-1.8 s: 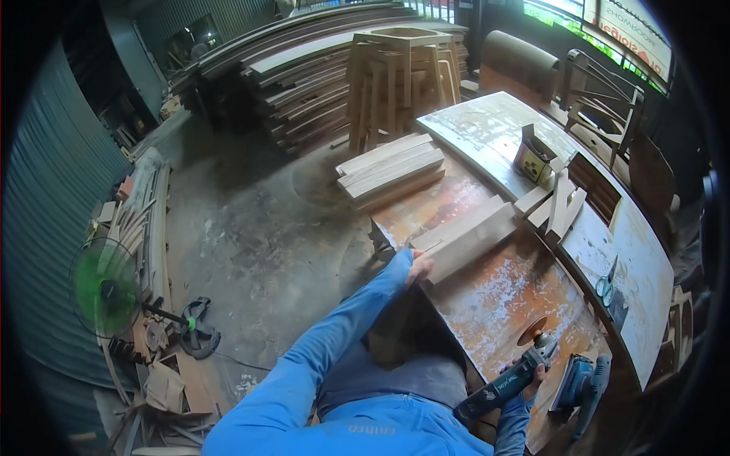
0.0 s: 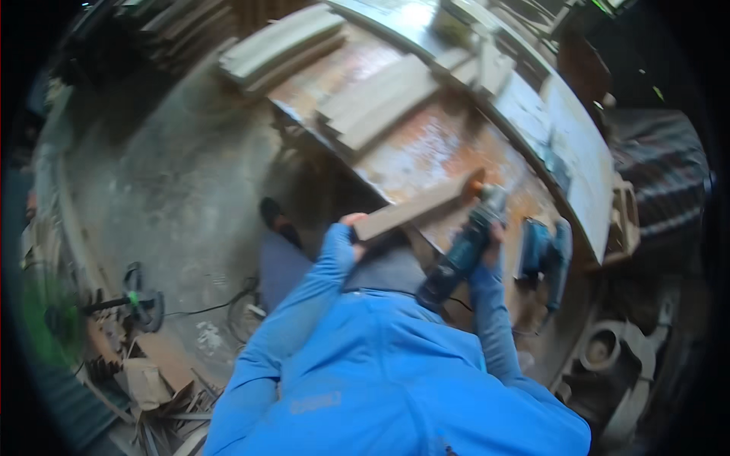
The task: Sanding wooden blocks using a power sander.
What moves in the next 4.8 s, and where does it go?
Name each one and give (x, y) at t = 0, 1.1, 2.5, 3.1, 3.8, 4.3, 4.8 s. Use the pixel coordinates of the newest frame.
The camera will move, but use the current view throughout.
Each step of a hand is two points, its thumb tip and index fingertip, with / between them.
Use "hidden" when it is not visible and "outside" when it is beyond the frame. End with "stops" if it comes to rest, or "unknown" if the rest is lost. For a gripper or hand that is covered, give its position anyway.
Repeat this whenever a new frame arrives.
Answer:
angle grinder with orange sanding disc: (465, 245) (421, 245) (491, 230) (487, 232) (410, 243) (426, 242) (456, 236)
wooden block: (415, 207) (431, 204) (410, 216) (410, 214) (432, 205) (427, 204) (400, 218)
right hand: (495, 223)/(476, 217) (402, 264)/(418, 224) (475, 213)/(480, 203) (475, 214)/(482, 203) (398, 264)/(407, 219) (410, 258)/(423, 216) (442, 243)/(456, 210)

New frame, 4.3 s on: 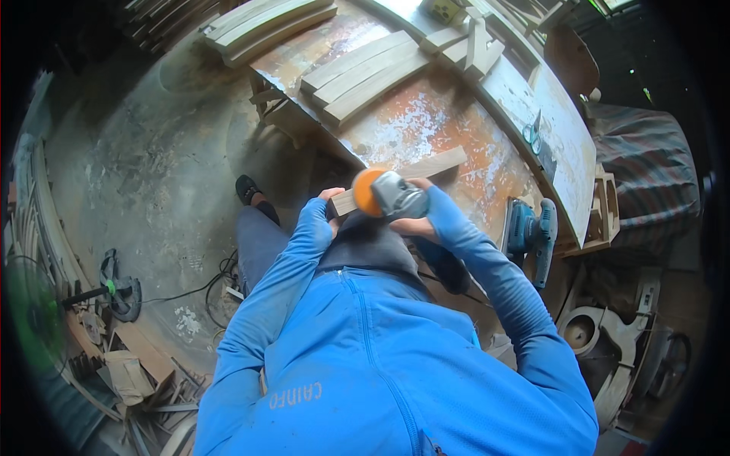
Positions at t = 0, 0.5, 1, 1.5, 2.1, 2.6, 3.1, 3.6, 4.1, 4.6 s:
angle grinder with orange sanding disc: (411, 211) (440, 206) (422, 210) (490, 191) (475, 202) (431, 206) (390, 213) (442, 199) (464, 208) (400, 214)
wooden block: (408, 174) (380, 188) (408, 172) (395, 181) (388, 188) (374, 192) (407, 179) (378, 193) (381, 189) (404, 176)
right hand: (395, 227)/(406, 185) (426, 213)/(439, 180) (410, 224)/(421, 186) (481, 165)/(483, 165) (461, 182)/(463, 173) (418, 217)/(428, 180) (379, 234)/(386, 188) (423, 202)/(436, 172) (452, 189)/(458, 173) (388, 234)/(395, 190)

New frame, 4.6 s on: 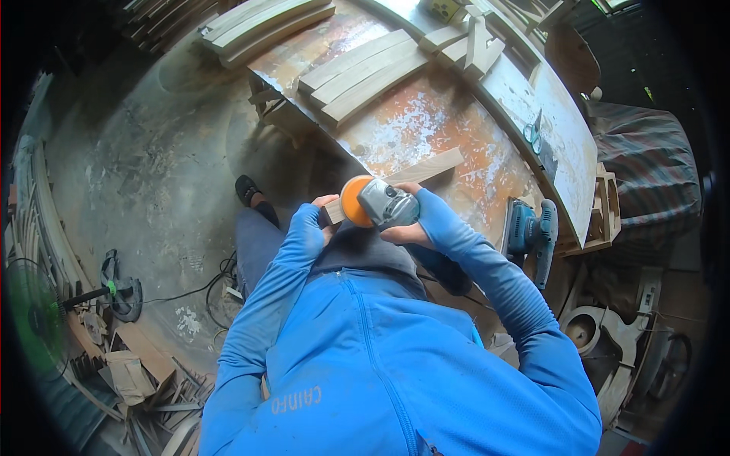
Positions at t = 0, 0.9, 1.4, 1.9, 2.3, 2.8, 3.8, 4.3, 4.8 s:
angle grinder with orange sanding disc: (399, 217) (491, 203) (429, 203) (438, 202) (484, 194) (456, 229) (376, 224) (470, 207) (471, 215)
wooden block: (404, 177) (386, 183) (361, 195) (371, 192) (383, 182) (381, 183) (395, 182) (372, 192) (374, 192)
left hand: (341, 224)/(338, 199) (329, 220)/(329, 195) (325, 225)/(326, 201) (326, 225)/(327, 201) (323, 220)/(320, 196) (319, 226)/(318, 197) (334, 225)/(327, 202) (323, 227)/(322, 204) (323, 230)/(320, 206)
right hand: (386, 237)/(394, 192) (480, 183)/(486, 176) (416, 215)/(430, 180) (427, 215)/(441, 181) (473, 168)/(477, 168) (489, 205)/(464, 197) (367, 248)/(374, 195) (454, 188)/(464, 177) (455, 195)/(465, 180)

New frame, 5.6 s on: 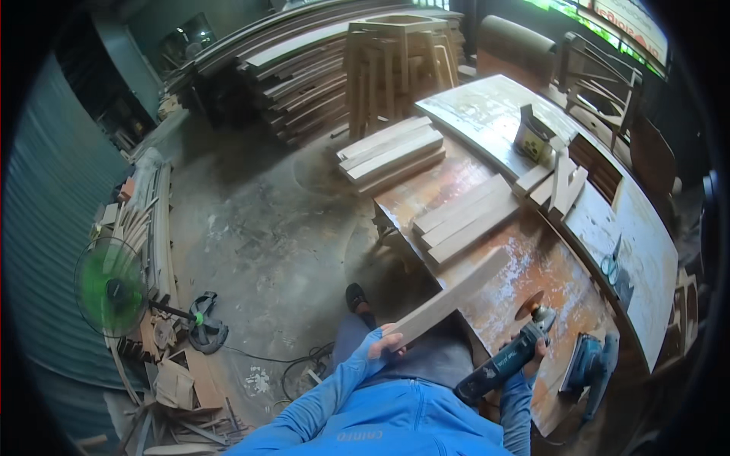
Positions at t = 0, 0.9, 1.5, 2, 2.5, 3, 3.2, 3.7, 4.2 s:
angle grinder with orange sanding disc: (505, 359) (513, 352) (508, 351) (507, 345) (506, 348) (505, 343) (505, 345) (510, 338) (478, 344)
wooden block: (448, 301) (409, 179) (405, 172) (395, 174) stops
wooden block: (474, 229) (474, 229) (474, 229) (474, 229) (477, 233) (479, 270) (476, 293) (465, 297) (477, 308)
left hand: (399, 335)/(404, 329) (386, 212)/(375, 198) (372, 187)/(365, 187) (431, 265)/(416, 240) (449, 275)/(440, 254) (448, 310)/(441, 289) (444, 326)/(437, 305) (424, 334)/(429, 310) (433, 337)/(430, 316)
right hand: (544, 338)/(525, 330) (546, 337)/(529, 327) (533, 339)/(523, 325) (530, 330)/(517, 319) (535, 329)/(515, 324) (535, 323)/(515, 313) (538, 322)/(517, 313) (522, 314)/(516, 307) (462, 350)/(483, 319)

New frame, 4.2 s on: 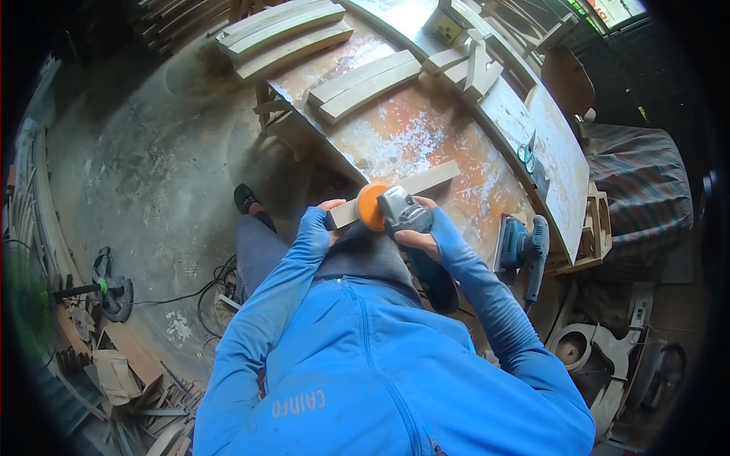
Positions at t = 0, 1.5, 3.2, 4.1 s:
angle grinder with orange sanding disc: (411, 228) (443, 216) (383, 225) (477, 211)
wooden block: (401, 188) (381, 197) (399, 188) (388, 197)
right hand: (397, 236)/(410, 201) (428, 218)/(439, 193) (374, 244)/(385, 204) (467, 183)/(470, 179)

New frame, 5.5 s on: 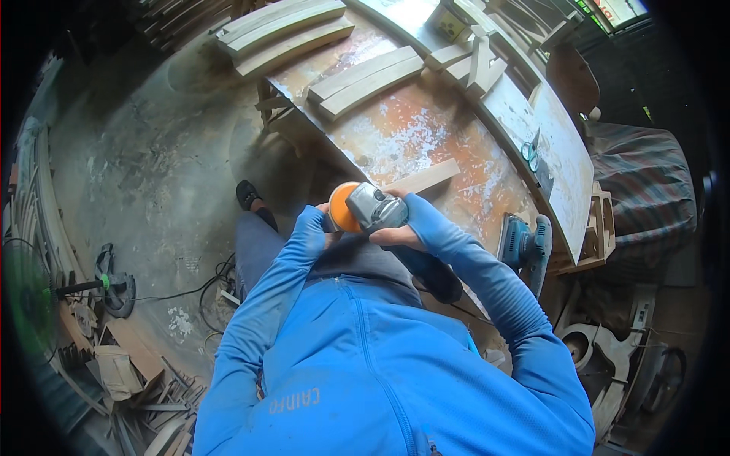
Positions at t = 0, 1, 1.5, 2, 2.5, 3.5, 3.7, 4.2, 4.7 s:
angle grinder with orange sanding disc: (386, 219) (486, 204) (447, 236) (445, 239) (446, 240) (451, 236) (448, 237) (451, 233) (448, 240)
wooden block: (405, 185) (387, 192) (385, 193) (301, 43) (314, 58) (293, 36) stops
wooden block: (372, 85) (372, 85) (372, 85) (372, 85) (372, 85) (374, 86) (365, 87) (388, 117) (403, 181)
left hand: (348, 227)/(348, 207) (334, 228)/(337, 205) (337, 234)/(335, 206) (250, 86)/(237, 50) (259, 82)/(258, 50) (336, 122)/(328, 95) (337, 134)/(324, 105) (354, 163)/(344, 139) (356, 205)/(344, 186)
right hand: (376, 241)/(382, 196) (471, 176)/(473, 176) (487, 209)/(463, 201) (482, 220)/(458, 212) stops

